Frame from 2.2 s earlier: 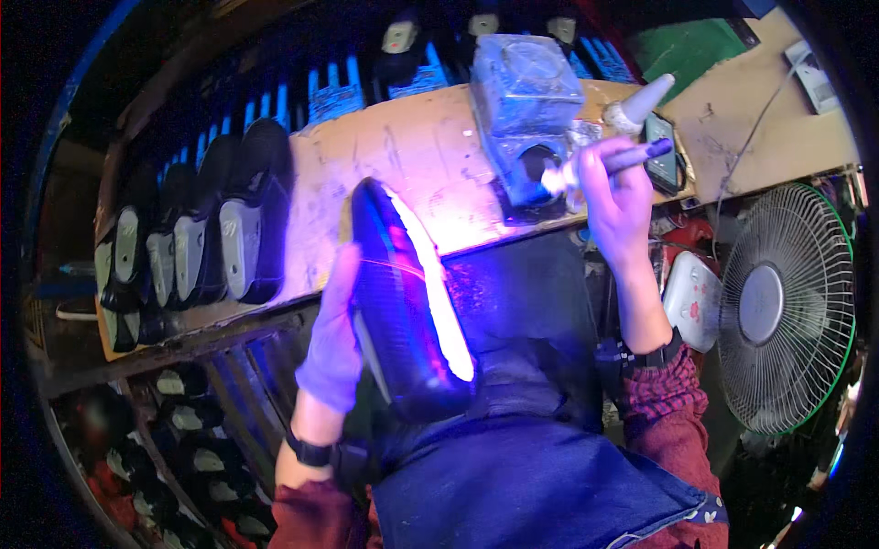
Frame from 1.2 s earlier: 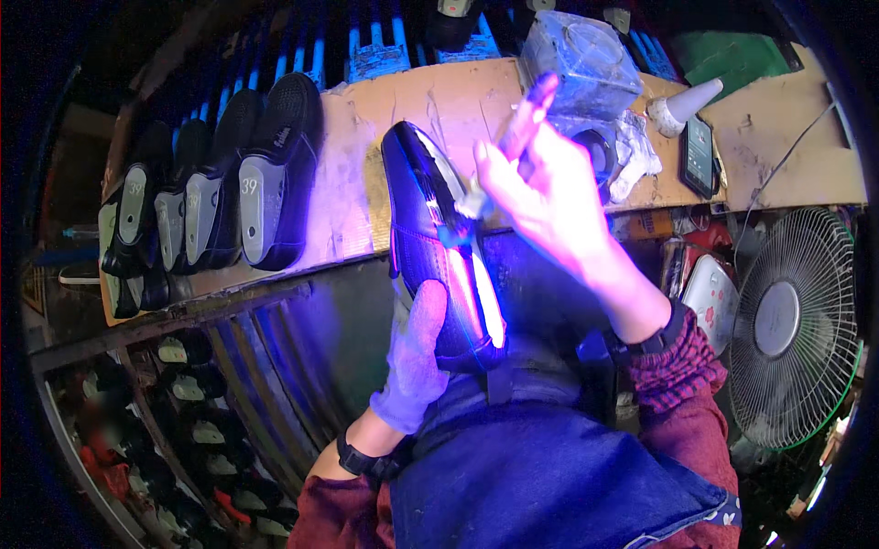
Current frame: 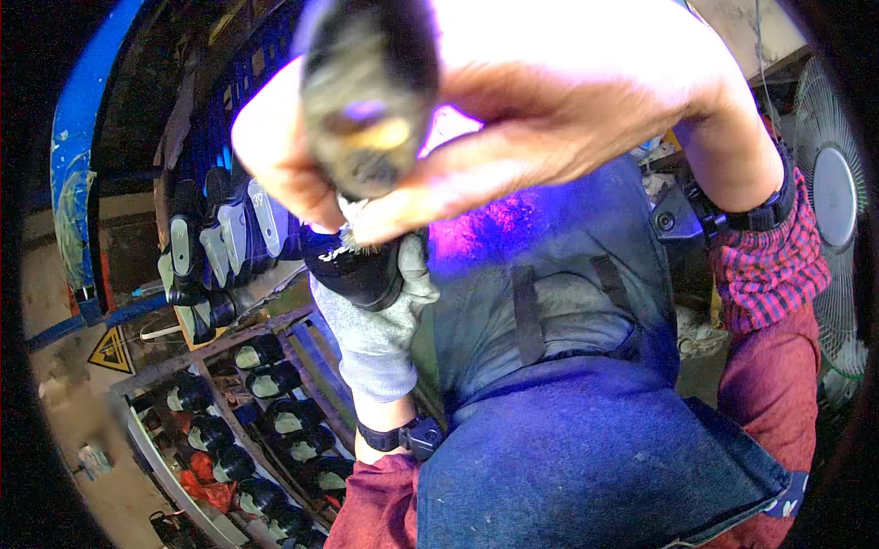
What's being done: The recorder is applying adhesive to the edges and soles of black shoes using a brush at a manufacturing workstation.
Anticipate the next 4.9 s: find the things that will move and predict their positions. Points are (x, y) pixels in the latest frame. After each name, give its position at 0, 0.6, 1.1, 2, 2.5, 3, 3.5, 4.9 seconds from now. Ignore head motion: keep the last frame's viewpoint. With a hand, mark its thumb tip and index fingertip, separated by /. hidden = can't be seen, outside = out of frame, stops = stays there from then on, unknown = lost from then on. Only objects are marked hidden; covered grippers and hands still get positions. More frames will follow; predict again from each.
adhesive brush: (365, 137) (548, 20) (585, 25) (580, 40) (422, 91) (405, 89) (483, 168) (485, 123)
black slip-on shoe: (360, 254) (292, 86) (316, 43) (330, 24) stops
black slip-on shoe: (279, 217) (279, 217) (279, 217) (270, 96) (448, 252) (446, 259) (444, 254) (445, 237)
left hand: (400, 235)/(392, 209) (297, 81)/(322, 72) (325, 22)/(289, 43) (334, 137)/(207, 133) (440, 274)/(405, 234) (441, 292)/(408, 242) (428, 258)/(409, 239) (460, 305)/(434, 197)
right hand: (376, 259)/(337, 203) (533, 21)/(521, 12) (578, 26)/(569, 18) (568, 44)/(566, 37) (409, 80)/(416, 88) (383, 80)/(404, 89) (456, 146)/(468, 157) (443, 111)/(459, 110)

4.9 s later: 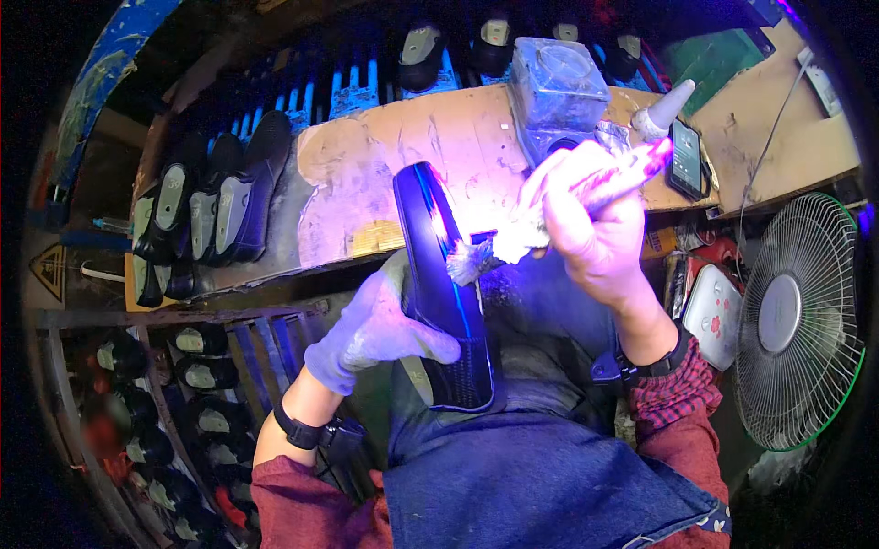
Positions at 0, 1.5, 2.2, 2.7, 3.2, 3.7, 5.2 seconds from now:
adhesive brush: (556, 217) (487, 195) (377, 290) (453, 142) (598, 153) (617, 157) (471, 179)
black slip-on shoe: (445, 288) (442, 255) (386, 333) (367, 253) (359, 88) (354, 75) (371, 63)
black slip-on shoe: (250, 189) (250, 189) (250, 189) (250, 189) (250, 189) (250, 189) (431, 296)
left hand: (457, 351)/(450, 251) (417, 272)/(443, 262) (384, 296)/(369, 257) (357, 270)/(406, 248) (373, 90)/(335, 82) (358, 57)/(313, 71) (441, 327)/(419, 279)
right hand: (533, 196)/(537, 197) (467, 193)/(486, 198) (443, 365)/(430, 300) (465, 205)/(447, 171) (596, 155)/(596, 138) (618, 158)/(616, 146) (451, 162)/(461, 171)

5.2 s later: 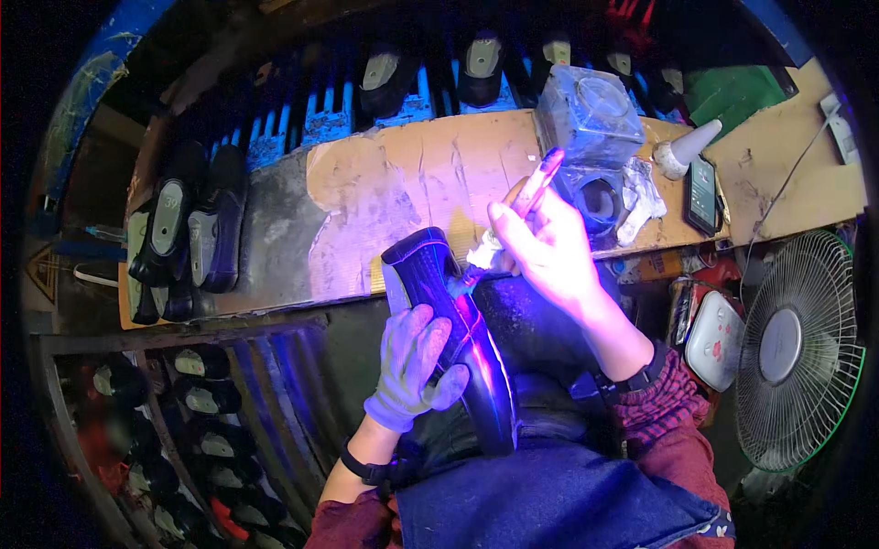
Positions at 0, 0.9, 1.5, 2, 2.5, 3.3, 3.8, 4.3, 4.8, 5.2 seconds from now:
adhesive brush: (505, 222) (561, 294) (657, 427) (604, 230) (559, 285) (552, 256) (518, 250) (504, 328) (596, 325) (589, 248)
black slip-on shoe: (453, 336) (458, 343) (433, 317) (456, 335) (454, 319) (458, 300) (460, 301) (450, 361) (376, 331) (428, 306)
left hand: (462, 367)/(443, 321) (449, 337)/(443, 315) (452, 328)/(411, 257) (483, 413)/(460, 301) (438, 326)/(458, 301) (425, 317)/(465, 299) (425, 315)/(472, 303) (419, 320)/(452, 275) (444, 329)/(433, 301) (454, 320)/(423, 264)
right hand: (486, 204)/(494, 211) (540, 289)/(541, 289) (607, 453)/(622, 412) (577, 216)/(588, 208) (538, 275)/(546, 277) (546, 243)/(553, 251) (496, 243)/(507, 245) (486, 387)/(510, 352) (544, 406)/(519, 353) (552, 272)/(551, 266)

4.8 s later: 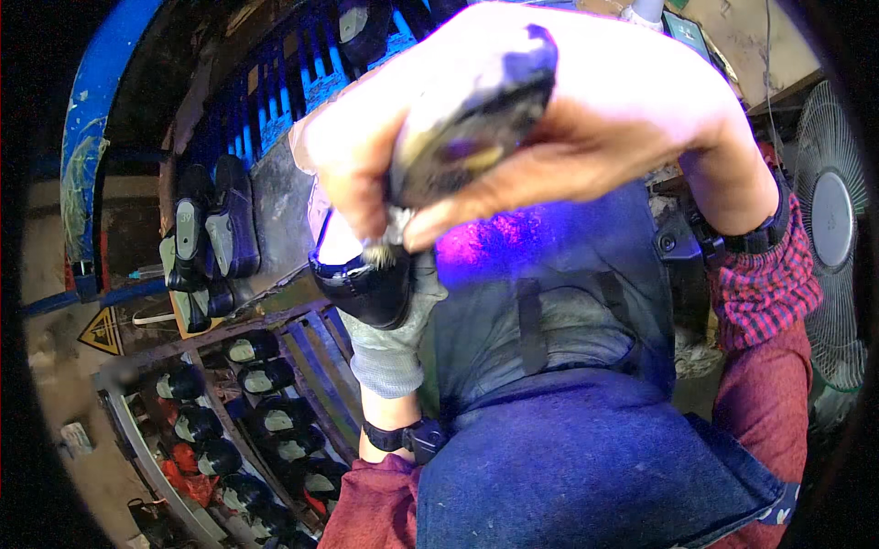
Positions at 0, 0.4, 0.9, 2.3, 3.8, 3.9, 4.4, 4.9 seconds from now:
adhesive brush: (446, 151) (465, 91) (414, 90) (602, 54) (444, 102) (434, 90) (498, 164) (579, 251)
black slip-on shoe: (360, 261) (385, 220) (384, 209) (312, 51) stops
black slip-on shoe: (233, 220) (233, 220) (233, 220) (269, 216) (449, 257) stops
left hand: (424, 243)/(402, 217) (413, 226)/(373, 183) (367, 234)/(395, 202) (284, 254)/(260, 189) (466, 300)/(437, 254) (466, 302)/(438, 255) (455, 282)/(424, 237) (421, 241)/(406, 207)
right hand: (392, 256)/(360, 205) (423, 127)/(441, 127) (392, 79)/(416, 78) (596, 47)/(588, 45) (426, 84)/(446, 98) (415, 75)/(437, 88) (475, 152)/(488, 166) (522, 273)/(548, 259)

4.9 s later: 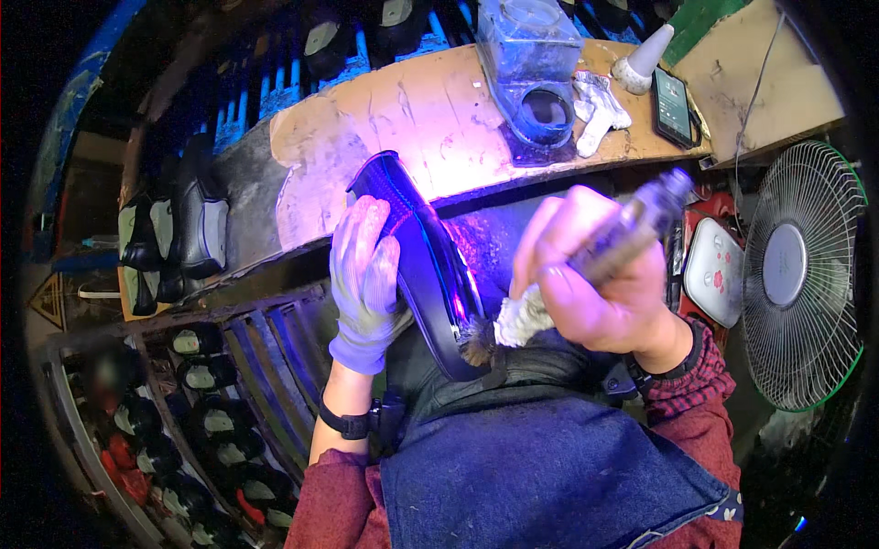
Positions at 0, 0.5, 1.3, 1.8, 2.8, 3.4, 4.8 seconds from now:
adhesive brush: (570, 272) (605, 155) (524, 163) (584, 99) (483, 159) (355, 234) (596, 96)
black slip-on shoe: (423, 268) (373, 240) (423, 221) (412, 213) (414, 204) (437, 252) (274, 35)
left hand: (394, 250)/(384, 214) (405, 307)/(417, 210) (428, 252)/(442, 218) (360, 234)/(423, 214) (385, 212)/(429, 195) (378, 228)/(384, 177) (324, 36)/(298, 42)
right hand: (517, 286)/(539, 277) (564, 115)/(575, 131) (497, 166)/(502, 160) (573, 90)/(582, 98) (463, 152)/(471, 162) (407, 309)/(398, 226) (590, 106)/(592, 87)

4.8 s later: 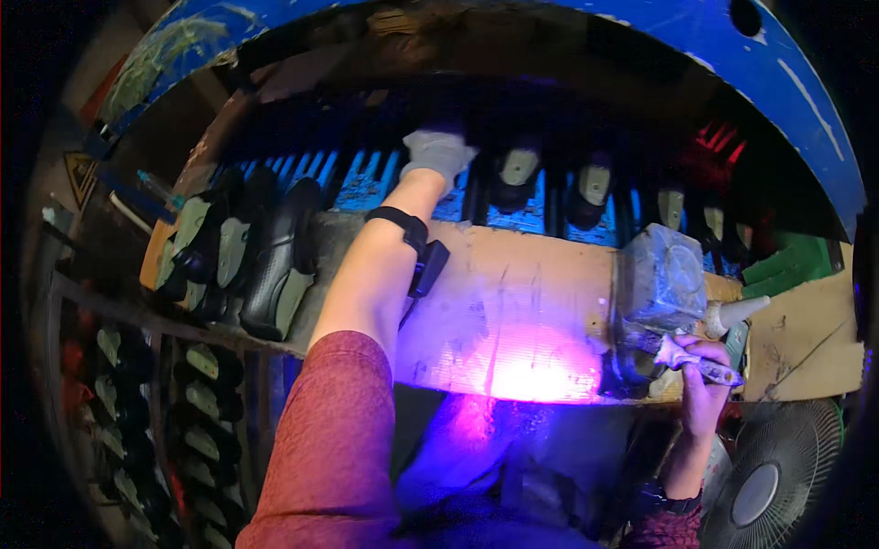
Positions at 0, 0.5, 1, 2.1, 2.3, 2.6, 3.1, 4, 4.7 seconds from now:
adhesive brush: (689, 361) (687, 361) (675, 359) (579, 350) (569, 357) (566, 320) (587, 430) (687, 514) (639, 456)
black slip-on shoe: (442, 126) (501, 215) stops
black slip-on shoe: (282, 261) (281, 232) (446, 318) (485, 443) (480, 441) (479, 442) (490, 450) (511, 444) (506, 447)
left hand: (478, 146)/(448, 131) (292, 268)/(255, 213) (461, 326)/(445, 265) (480, 478)/(486, 430) (476, 479)/(483, 438) (476, 481)/(483, 438) (485, 465)/(488, 424) (505, 526)/(522, 418) (506, 498)/(525, 420)
right hand: (681, 368)/(690, 350) (677, 358)/(679, 350) (665, 359)/(669, 346) (582, 342)/(580, 346) (566, 344)/(565, 352) (555, 310)/(559, 320) (583, 414)/(582, 420) (684, 504)/(689, 498) (611, 455)/(615, 457)

